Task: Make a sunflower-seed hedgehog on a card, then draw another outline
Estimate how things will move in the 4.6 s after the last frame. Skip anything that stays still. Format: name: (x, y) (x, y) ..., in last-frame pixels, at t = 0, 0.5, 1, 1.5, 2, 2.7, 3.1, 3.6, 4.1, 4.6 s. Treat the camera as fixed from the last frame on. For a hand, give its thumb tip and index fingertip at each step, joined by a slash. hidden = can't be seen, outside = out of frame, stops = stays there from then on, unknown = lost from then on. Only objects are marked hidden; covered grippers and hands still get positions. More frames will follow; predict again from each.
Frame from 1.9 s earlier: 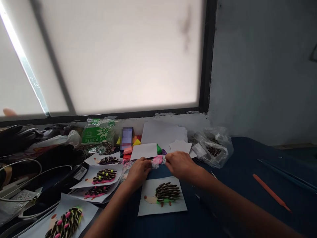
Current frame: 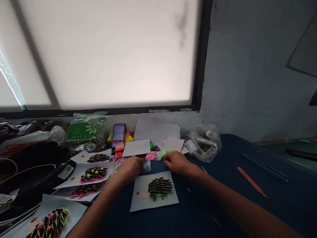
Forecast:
small bag of pink clay: (152, 156) (152, 156) (152, 156) (153, 153) (151, 155) (153, 156) (155, 153) (159, 150) (148, 157) (153, 157)
left hand: (137, 169)/(142, 171) (138, 160)/(142, 162) (145, 162)/(150, 158) (147, 158)/(152, 156) (149, 157)/(153, 152) (150, 159)/(157, 154) (150, 155)/(153, 159) (157, 156)/(161, 155) (155, 152)/(153, 153) (159, 155)/(157, 156)
right hand: (166, 161)/(164, 165) (167, 159)/(164, 162) (172, 156)/(168, 151) (176, 155)/(170, 147) (170, 150)/(168, 154) (175, 155)/(171, 157) (173, 163)/(168, 162) (160, 151)/(158, 157) (157, 151)/(157, 158) (161, 160)/(160, 158)

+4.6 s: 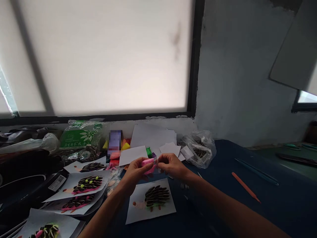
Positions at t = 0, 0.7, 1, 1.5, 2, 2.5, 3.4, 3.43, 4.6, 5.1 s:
left hand: (155, 162)/(153, 163) (152, 162)/(152, 159) (155, 164)/(155, 162) (154, 164)/(154, 161) (153, 162)/(152, 155) (156, 161)/(155, 172) (154, 158)/(154, 161) (154, 158)/(153, 160) (156, 165)/(153, 165) (148, 162)/(146, 161)
right hand: (157, 167)/(156, 165) (157, 165)/(154, 164) (155, 167)/(154, 168) (156, 169)/(154, 170) (155, 165)/(155, 166) (153, 166)/(156, 168) (157, 161)/(161, 160) (157, 162)/(160, 160) (154, 168)/(153, 171) (157, 157)/(156, 157)

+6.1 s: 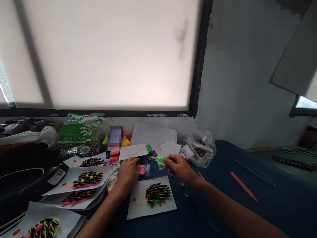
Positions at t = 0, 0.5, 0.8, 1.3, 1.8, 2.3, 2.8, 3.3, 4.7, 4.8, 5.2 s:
left hand: (138, 164)/(140, 161) (160, 156)/(162, 164) (165, 161)/(166, 171) (161, 163)/(161, 171) (164, 163)/(164, 172) (166, 167)/(163, 172) (157, 160)/(157, 162) (155, 162)/(156, 163) (155, 155)/(149, 167) (155, 154)/(146, 167) (155, 153)/(149, 164)
right hand: (162, 159)/(165, 165) (159, 163)/(159, 163) (157, 166)/(160, 165) (157, 169)/(156, 168) (160, 165)/(160, 167) (166, 167)/(164, 168) (166, 166)/(164, 169) (160, 167)/(165, 174) (157, 174)/(163, 183) (157, 176)/(160, 182) (155, 176)/(157, 181)

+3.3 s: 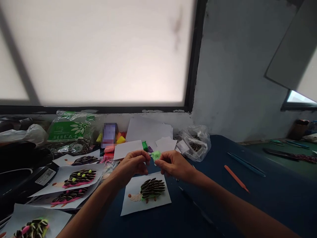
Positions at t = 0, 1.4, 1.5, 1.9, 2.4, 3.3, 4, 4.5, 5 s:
left hand: (150, 158)/(150, 159) (149, 151)/(143, 163) (149, 150)/(141, 163) (149, 148)/(144, 160) (150, 156)/(149, 155) (151, 154)/(148, 156) (152, 155)/(148, 157) (151, 154)/(148, 157) (147, 154)/(146, 158)
right hand: (154, 163)/(160, 169) (151, 169)/(158, 178) (152, 171)/(155, 178) (150, 172)/(152, 177) (153, 177)/(149, 180) (150, 181)/(148, 183) (150, 180)/(149, 181) (150, 177)/(148, 179) (154, 167)/(150, 169)

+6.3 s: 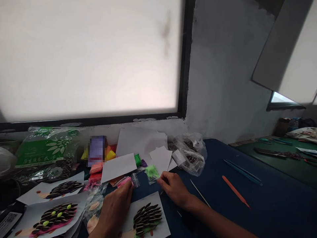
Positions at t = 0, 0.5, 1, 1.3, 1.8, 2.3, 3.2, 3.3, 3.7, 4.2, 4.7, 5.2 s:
clear bag of peach clay: (94, 213) (94, 213) (94, 213) (94, 213) (94, 213) (94, 213) (94, 213) (94, 213) (95, 205) (96, 205) (110, 220) (110, 222)
left hand: (129, 186)/(131, 193) (129, 185)/(129, 191) (131, 185)/(128, 194) (128, 184)/(132, 186) (128, 185)/(133, 183) (129, 186)/(131, 189) (128, 183)/(133, 184) (131, 181)/(135, 184) (146, 179)/(145, 188) (149, 182)/(150, 191) (114, 196)/(123, 191) (103, 202)/(119, 197)
right hand: (157, 179)/(160, 187) (159, 180)/(158, 182) (148, 196)/(147, 201) (145, 202)/(143, 204) (145, 205)/(143, 209) (146, 205)/(142, 211) (150, 192)/(144, 191) (152, 188)/(147, 186) (147, 190)/(146, 186) (149, 185)/(147, 187) (152, 185)/(151, 188) (158, 200)/(157, 205)

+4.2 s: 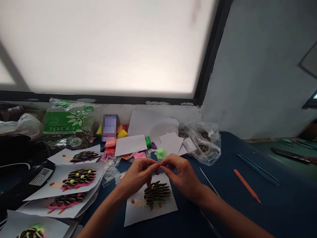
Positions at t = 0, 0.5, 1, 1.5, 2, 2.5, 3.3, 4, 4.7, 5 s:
clear bag of peach clay: (115, 177) (125, 189) (124, 190) (109, 172) stops
tiny pink clay ball: (159, 165) hidden hidden hidden hidden hidden hidden (166, 190) stops
left hand: (162, 164)/(162, 173) (128, 171)/(135, 168) (118, 174)/(131, 172) (128, 168)/(137, 168) (135, 163)/(141, 165) (136, 162)/(141, 165) (136, 162)/(141, 166) (137, 160)/(141, 161) (136, 159)/(139, 156) (135, 161)/(140, 154)
right hand: (162, 167)/(160, 168) (164, 167)/(164, 170) (169, 181)/(168, 185) (168, 182)/(167, 186) (166, 182)/(163, 186) (167, 184)/(164, 187) (167, 180)/(162, 183) (166, 175)/(165, 182) (153, 157)/(151, 154) (150, 153)/(152, 152)

